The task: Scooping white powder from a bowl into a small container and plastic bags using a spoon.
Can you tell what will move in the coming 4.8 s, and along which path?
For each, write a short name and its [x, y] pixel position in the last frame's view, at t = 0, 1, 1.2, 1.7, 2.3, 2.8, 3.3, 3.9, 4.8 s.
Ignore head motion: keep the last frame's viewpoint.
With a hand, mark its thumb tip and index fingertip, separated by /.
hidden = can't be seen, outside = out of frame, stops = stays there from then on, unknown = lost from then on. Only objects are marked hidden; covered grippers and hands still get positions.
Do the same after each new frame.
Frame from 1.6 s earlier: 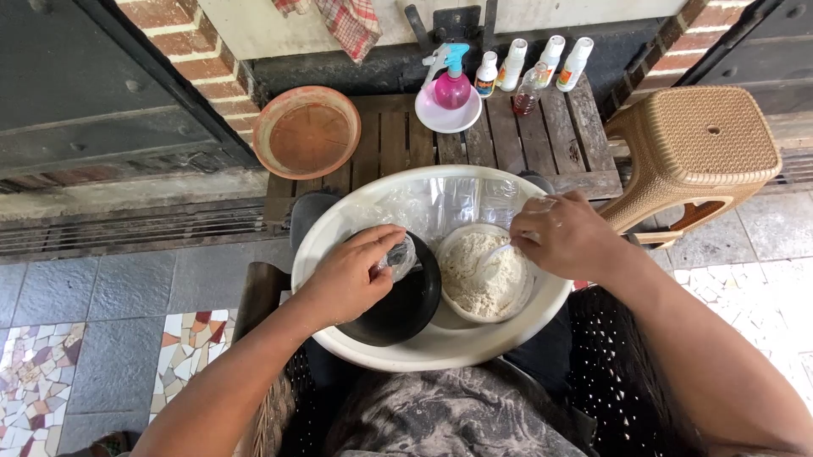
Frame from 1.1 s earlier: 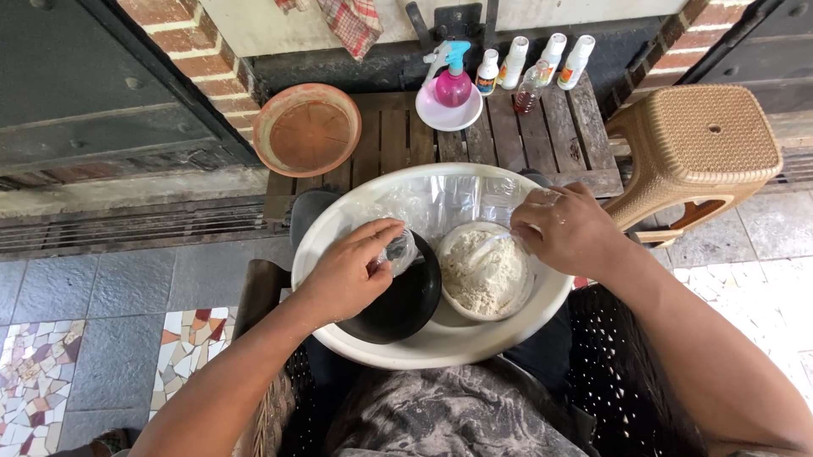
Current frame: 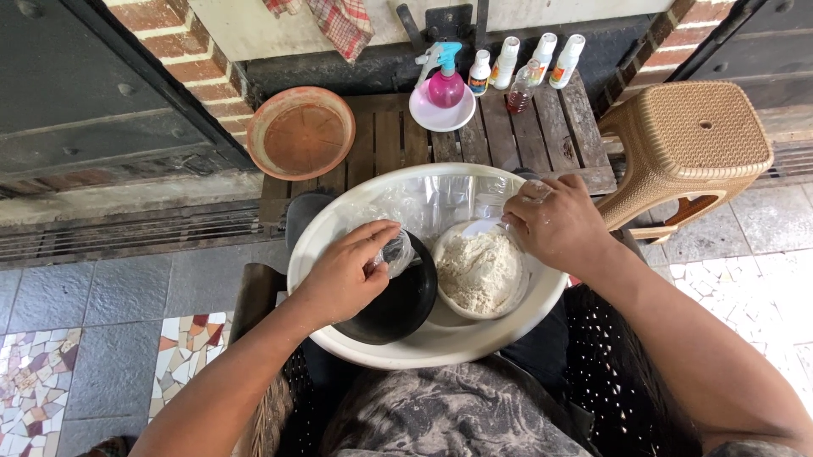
white plastic spoon: [492, 225] [492, 231] [494, 226] [496, 232] [458, 261] [440, 266] [486, 229] stops
small clear plastic bag: [396, 253] [398, 254] [399, 256] [411, 267] [431, 271] [425, 274] [399, 259] [398, 257] [403, 263]
left hand: [382, 268]/[400, 230] [382, 270]/[400, 233] [383, 270]/[401, 234] [400, 285]/[416, 247] [426, 292]/[439, 254] [414, 290]/[430, 251] [379, 272]/[402, 235] [380, 272]/[401, 236] [388, 279]/[408, 245]
right hand: [506, 217]/[513, 215] [507, 222]/[512, 222] [512, 218]/[514, 217] [518, 220]/[520, 218] [468, 256]/[482, 255] [458, 266]/[462, 266] [503, 217]/[510, 218] [495, 222]/[506, 224] [503, 216]/[515, 219]

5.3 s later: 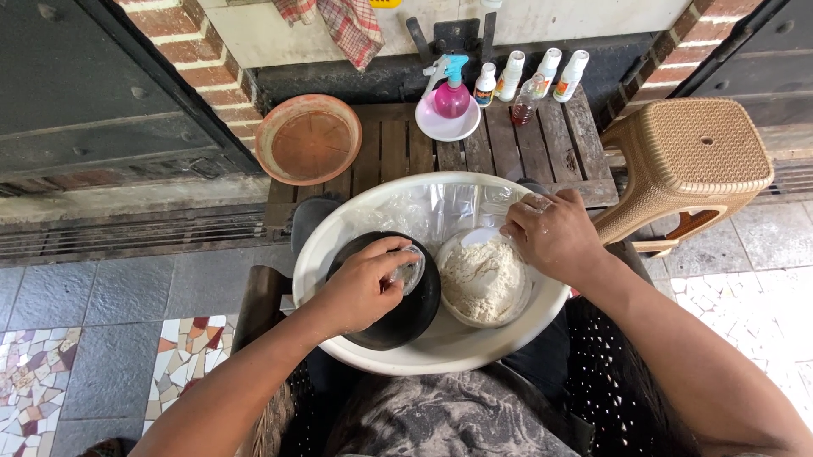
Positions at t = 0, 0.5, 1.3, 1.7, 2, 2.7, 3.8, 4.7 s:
white plastic spoon: [492, 235] [492, 235] [495, 237] [495, 238] [494, 237] [505, 230] [448, 275] [486, 250]
small clear plastic bag: [409, 269] [409, 268] [412, 270] [412, 270] [411, 271] [413, 271] [429, 284] [396, 259]
left hand: [397, 284]/[416, 258] [398, 284]/[415, 256] [400, 284]/[417, 252] [399, 284]/[416, 251] [398, 284]/[415, 250] [399, 284]/[416, 249] [421, 294]/[438, 260] [373, 271]/[394, 234]
right hand: [507, 225]/[519, 228] [508, 226]/[520, 229] [509, 227]/[521, 230] [507, 230]/[520, 230] [505, 229]/[518, 229] [522, 224]/[531, 225] [460, 265]/[474, 264] [494, 240]/[505, 237]

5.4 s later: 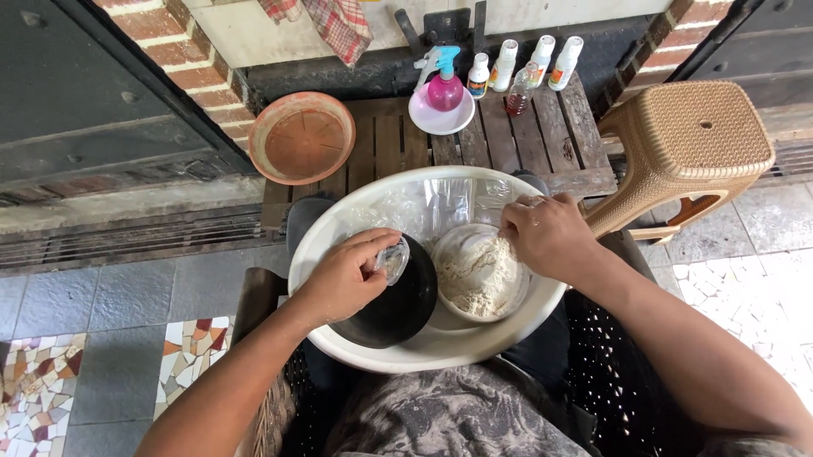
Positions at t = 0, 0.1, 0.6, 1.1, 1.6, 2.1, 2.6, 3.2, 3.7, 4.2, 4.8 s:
small clear plastic bag: [394, 259] [394, 260] [398, 262] [399, 262] [402, 263] [400, 263] [400, 263] [400, 263] [401, 264] [403, 266] [415, 273]
left hand: [378, 275]/[397, 242] [378, 276]/[397, 241] [383, 279]/[404, 245] [384, 279]/[404, 244] [385, 279]/[404, 245] [383, 279]/[403, 245] [383, 279]/[403, 244] [384, 280]/[403, 244] [386, 282]/[406, 245] [386, 283]/[408, 248] [403, 289]/[419, 252]
right hand: [508, 231]/[516, 234] [508, 229]/[514, 229] [508, 229]/[517, 232] [504, 225]/[515, 227] [494, 228]/[505, 230] [498, 219]/[510, 218] [498, 219]/[510, 218] [501, 218]/[510, 217] [504, 216]/[514, 217] [506, 220]/[517, 219] [512, 222]/[519, 223]

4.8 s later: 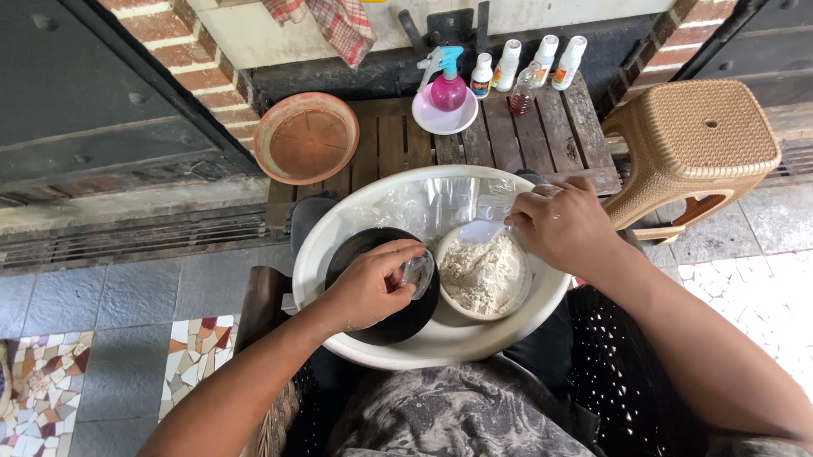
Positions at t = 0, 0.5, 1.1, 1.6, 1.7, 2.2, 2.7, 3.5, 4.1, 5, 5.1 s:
white plastic spoon: [494, 228] [467, 259] [460, 268] [437, 274] [439, 274] [490, 242] [514, 242] stops
small clear plastic bag: [418, 272] [428, 277] [438, 276] [430, 275] [432, 273] [402, 265] [407, 278] [415, 257] stops
left hand: [406, 287]/[422, 251] [421, 290]/[438, 252] [432, 294]/[444, 258] [422, 288]/[438, 250] [420, 288]/[440, 249] [383, 276]/[404, 257] [382, 279]/[405, 281] [403, 298]/[387, 224] [394, 258]/[396, 258] [390, 251]/[390, 254] [390, 253]/[392, 253]
right hand: [514, 222]/[522, 222] [485, 247]/[501, 243] [480, 253]/[497, 256] [463, 270]/[471, 269] [466, 264]/[471, 265] [514, 233]/[516, 233] [431, 278]/[419, 266] [435, 261]/[435, 259] [436, 260]/[437, 264] [439, 258]/[439, 258] [441, 256]/[441, 255]

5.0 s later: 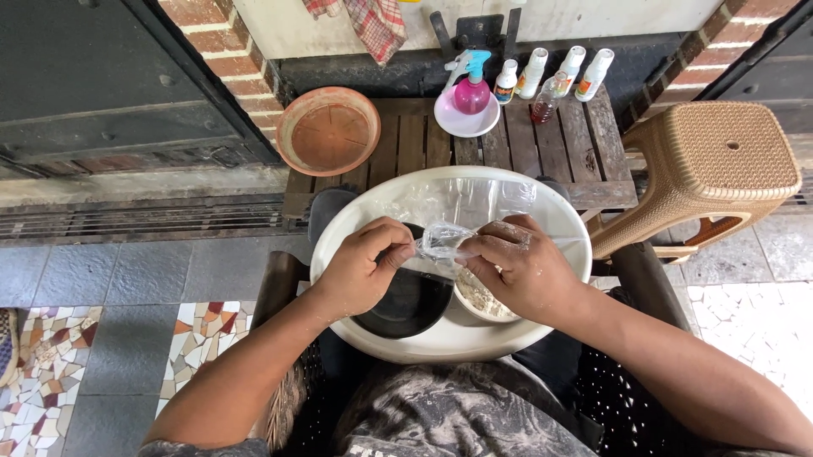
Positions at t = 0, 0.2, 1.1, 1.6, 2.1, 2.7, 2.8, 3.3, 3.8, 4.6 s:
small clear plastic bag: [442, 246] [441, 247] [437, 265] [408, 258] [419, 271] [413, 280] [412, 280] [413, 276] stops
left hand: [412, 244]/[412, 247] [412, 247]/[414, 246] [428, 257]/[421, 255] [398, 249]/[396, 248] [402, 268]/[400, 270] [403, 284]/[391, 274] [398, 277]/[391, 275] [405, 267]/[401, 272] [391, 275]/[380, 276] [382, 282]/[385, 278]
right hand: [462, 255]/[462, 254] [463, 253]/[464, 252] [448, 271]/[448, 267] [428, 259]/[430, 230] [439, 265]/[440, 261] [420, 281]/[424, 262] [419, 281]/[424, 265] [430, 271]/[431, 269] [418, 284]/[409, 276] [429, 284]/[431, 283]

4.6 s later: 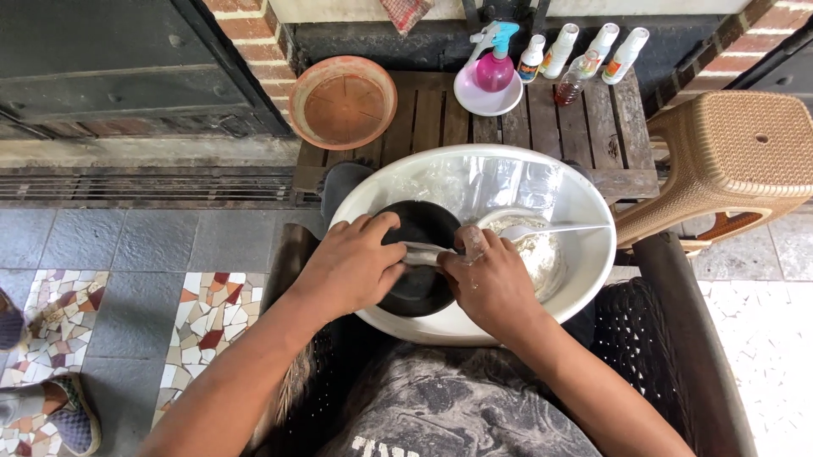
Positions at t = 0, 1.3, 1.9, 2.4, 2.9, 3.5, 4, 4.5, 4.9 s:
white plastic spoon: [551, 230] [551, 230] [537, 230] [528, 229] [526, 229] [529, 218] stops
small clear plastic bag: [423, 255] [418, 268] [425, 272] [426, 274] [426, 265] [424, 258] stops
left hand: [397, 261]/[400, 257] [410, 261]/[407, 264] [414, 262]/[417, 257] [414, 265]/[420, 257] [413, 256]/[420, 244] [409, 251]/[418, 238] [412, 250]/[421, 234] stops
right hand: [445, 265]/[447, 265] [432, 293]/[431, 287] [467, 236]/[472, 236] [556, 234]/[567, 242] [558, 226]/[567, 240] [550, 216]/[547, 221] [549, 214]/[554, 226] stops

